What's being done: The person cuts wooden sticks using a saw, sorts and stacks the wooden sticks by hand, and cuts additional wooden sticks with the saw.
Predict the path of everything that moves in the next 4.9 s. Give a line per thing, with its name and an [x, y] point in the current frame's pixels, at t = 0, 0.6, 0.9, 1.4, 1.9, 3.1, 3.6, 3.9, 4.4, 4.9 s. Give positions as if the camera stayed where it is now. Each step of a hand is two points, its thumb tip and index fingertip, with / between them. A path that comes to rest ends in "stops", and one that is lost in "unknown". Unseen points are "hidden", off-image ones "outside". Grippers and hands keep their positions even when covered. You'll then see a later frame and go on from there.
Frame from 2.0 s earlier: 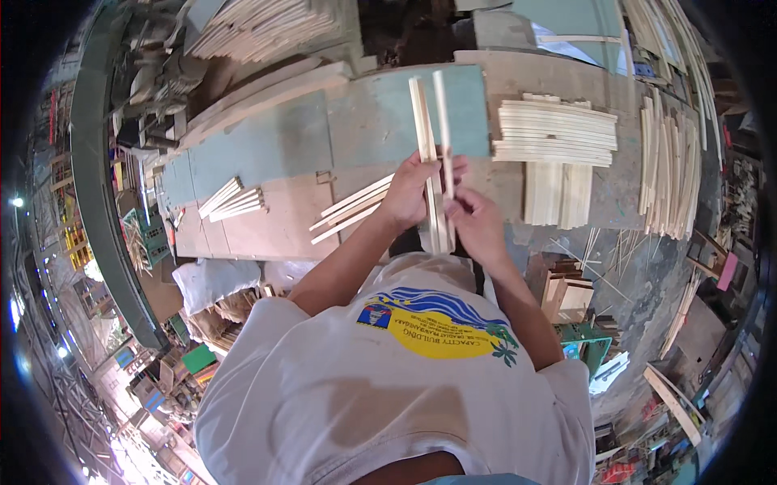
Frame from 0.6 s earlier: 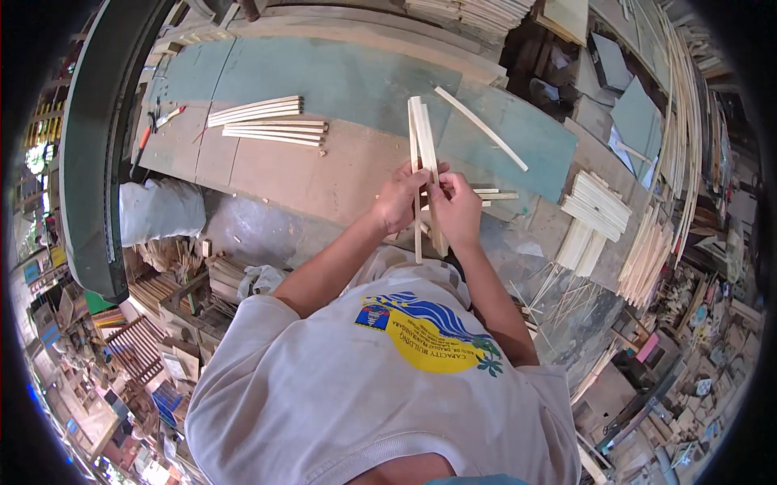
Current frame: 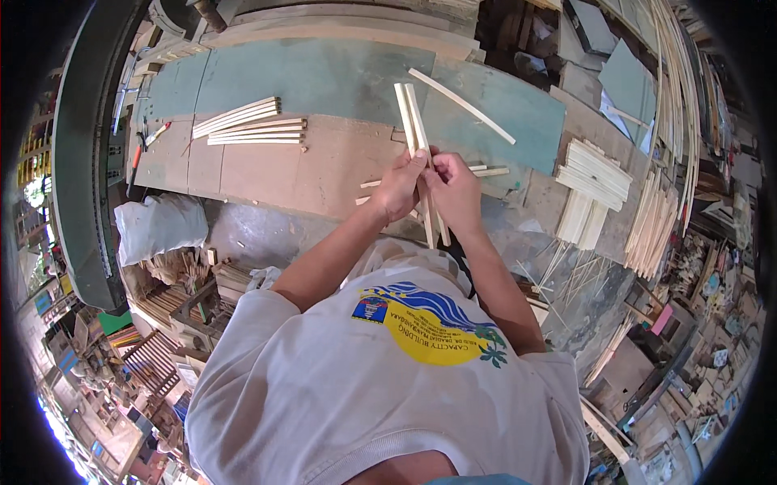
bundle of short wooden sticks: [419, 164] [370, 196] [349, 190] [337, 196] [337, 198] [387, 168] [469, 161] [520, 172] [596, 232] [594, 234]
short wooden stick: [474, 167] [474, 167] [474, 167] [423, 169] [418, 150] stops
pair of short wooden sticks: [483, 173] [483, 173] [483, 173] [415, 183] [422, 181] [383, 164] hidden hidden hidden hidden
left hand: [421, 149]/[439, 154] [364, 174]/[380, 176] [338, 171]/[349, 171] [325, 174]/[337, 172] [323, 177]/[335, 175] [381, 152]/[391, 151] [479, 149]/[484, 155] [530, 160]/[528, 165] [544, 161]/[532, 157] [547, 174]/[535, 151]
right hand: [426, 170]/[432, 165] [387, 202]/[389, 192] [434, 172]/[429, 164] [438, 173]/[435, 169] [439, 181]/[436, 178] [406, 171]/[409, 165] [467, 196]/[482, 192] [503, 205]/[518, 202] [581, 240]/[582, 248] [582, 239]/[581, 248]

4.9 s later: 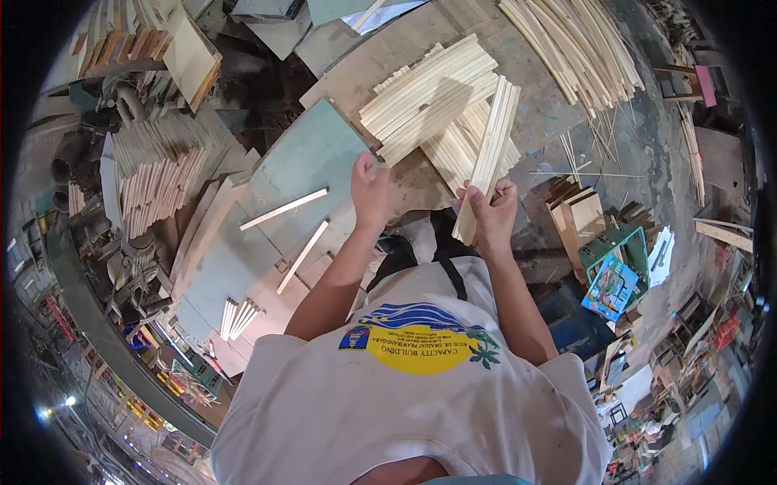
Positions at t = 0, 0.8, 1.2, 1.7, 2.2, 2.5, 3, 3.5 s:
bundle of short wooden sticks: [488, 158] [499, 171] [479, 168] [466, 149] [461, 139] [459, 138] [466, 130] [470, 124]
bundle of short wooden sticks: [437, 120] [443, 124] [444, 121] [444, 121] [444, 121] [444, 121] [452, 115] [456, 113]
left hand: [384, 166]/[364, 153] [400, 178]/[383, 158] [413, 195]/[400, 177] [428, 208]/[420, 190] [412, 195]/[404, 174] [415, 190]/[400, 162] [426, 180]/[415, 139] [424, 174]/[409, 135]
right hand: [471, 186]/[491, 187] [484, 192]/[502, 192] [463, 184]/[482, 188] [448, 163]/[463, 168] [448, 160]/[455, 161] [448, 156]/[455, 155] [459, 180]/[475, 158] [447, 177]/[462, 150]

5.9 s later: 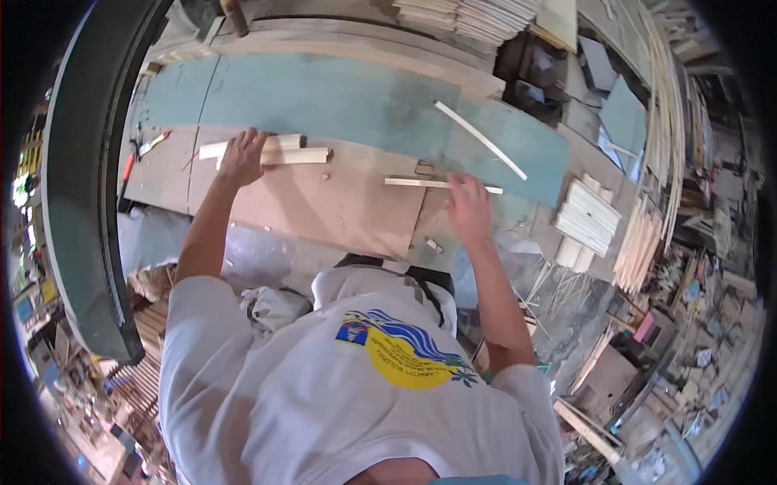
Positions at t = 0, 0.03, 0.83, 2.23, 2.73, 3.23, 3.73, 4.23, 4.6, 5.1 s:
short wooden stick: [483, 138] [483, 138] [487, 152] [431, 149] [443, 150] [411, 155] [395, 214] [390, 307] [328, 349] [250, 344]
short wooden stick: [443, 184] [447, 185] [478, 166] [415, 188] [415, 188] hidden hidden hidden hidden hidden
bunch of short wooden sticks: [266, 150] [272, 147] [400, 200] stops
left hand: [259, 163]/[266, 131] [262, 164]/[269, 132] [395, 214]/[415, 191] [380, 220]/[385, 205] [387, 195]/[389, 186] [402, 134]/[409, 123] [371, 132]/[373, 124] [333, 268]/[315, 267] [270, 323]/[259, 305] [229, 314]/[216, 301]
right hand: [455, 207]/[459, 186] [453, 205]/[454, 185] [481, 164]/[475, 163] [444, 167]/[439, 160] [447, 155]/[441, 151] [433, 188]/[439, 177] [425, 252]/[418, 227] [441, 283]/[421, 283] [380, 332]/[366, 318] [294, 338]/[283, 322]

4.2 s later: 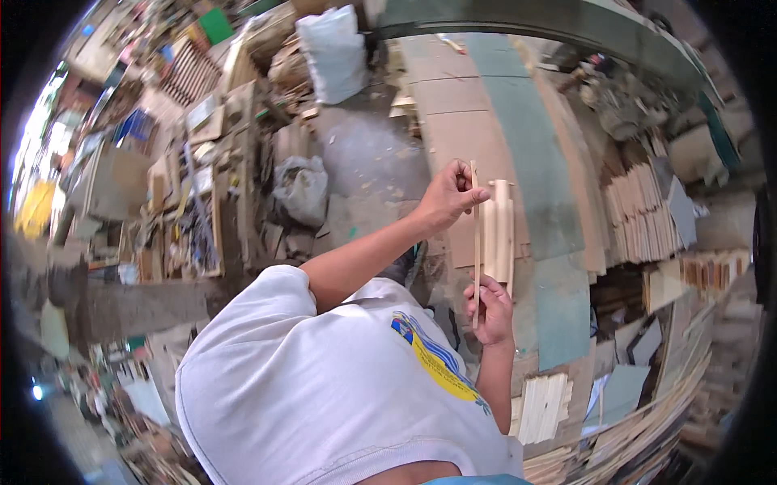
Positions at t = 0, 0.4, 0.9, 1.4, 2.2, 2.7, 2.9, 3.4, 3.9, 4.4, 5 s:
short wooden stick: [476, 242] [392, 210] [342, 141] [313, 68] [369, 57] [408, 157] [441, 192] [478, 214] [469, 209] stops
left hand: [488, 190]/[472, 181] [398, 159]/[401, 149] [364, 128]/[367, 116] [331, 74]/[326, 70] [376, 70]/[375, 76] [422, 173]/[416, 175] [452, 205]/[446, 209] [484, 227]/[474, 233] [565, 361]/[563, 356] [572, 369]/[581, 360] [567, 374]/[580, 361]
right hand: [481, 288]/[472, 274] [418, 259]/[420, 244] [368, 190]/[375, 178] [342, 103]/[336, 102] [370, 102]/[373, 103] [301, 283]/[301, 285] [290, 278]/[290, 276] [324, 375]/[326, 374] [416, 426]/[418, 423] outside [596, 476]/[595, 472]

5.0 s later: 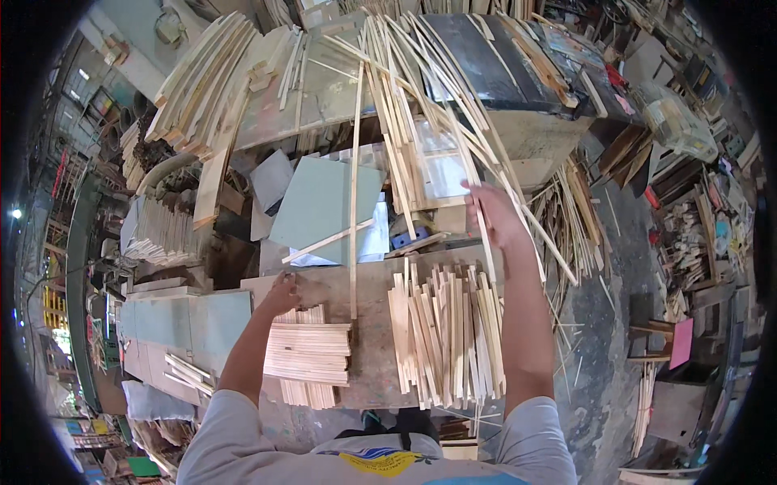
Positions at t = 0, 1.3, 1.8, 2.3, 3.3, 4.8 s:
bundle of long wooden strips: [455, 136] [396, 156] [334, 165] [367, 165] [361, 372] [231, 326]
long wooden strip: [498, 170] [498, 170] [477, 141] [428, 188] [354, 387] hidden
left hand: [301, 296]/[296, 276] [402, 188]/[412, 190] [313, 197]/[331, 192] [367, 192]/[377, 193] [380, 339]/[390, 352] [238, 379]/[253, 373]
right hand: [470, 194]/[468, 196] [438, 249]/[446, 251] [548, 246]/[557, 242] [450, 222]/[437, 229] outside [309, 454]/[321, 443]

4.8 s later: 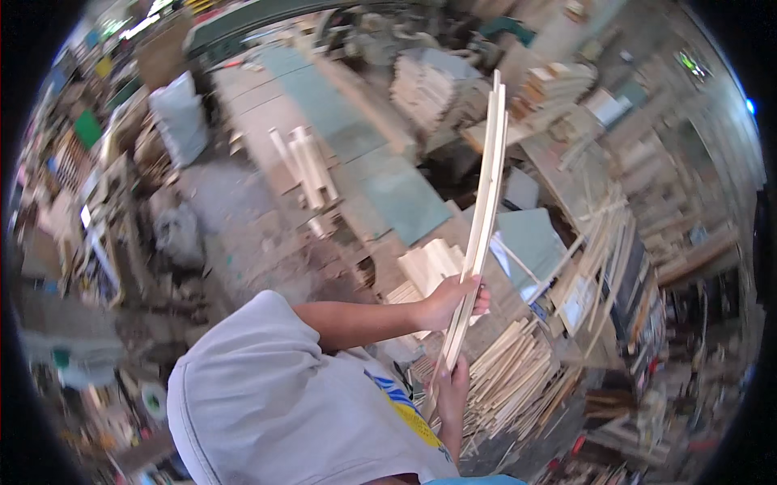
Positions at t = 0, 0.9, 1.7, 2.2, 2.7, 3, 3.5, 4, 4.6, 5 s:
bundle of long wooden strips: [481, 236] [223, 214] [188, 129] [206, 86] [217, 60] [232, 53] [235, 44] [192, 52] [167, 79] [180, 73]
left hand: [478, 275]/[486, 284] [225, 202]/[233, 206] [188, 123]/[196, 125] [207, 87]/[216, 91] [215, 53]/[222, 59] [230, 46]/[234, 51] [233, 42]/[237, 44] [195, 45]/[198, 46] [155, 77]/[148, 84] [174, 66]/[170, 70]
right hand: [447, 365]/[441, 362] [287, 290]/[288, 289] [231, 175]/[235, 186] [217, 111]/[218, 114] [203, 105]/[208, 107] [197, 99]/[203, 104] [204, 93]/[205, 97] [190, 79]/[195, 85] stops

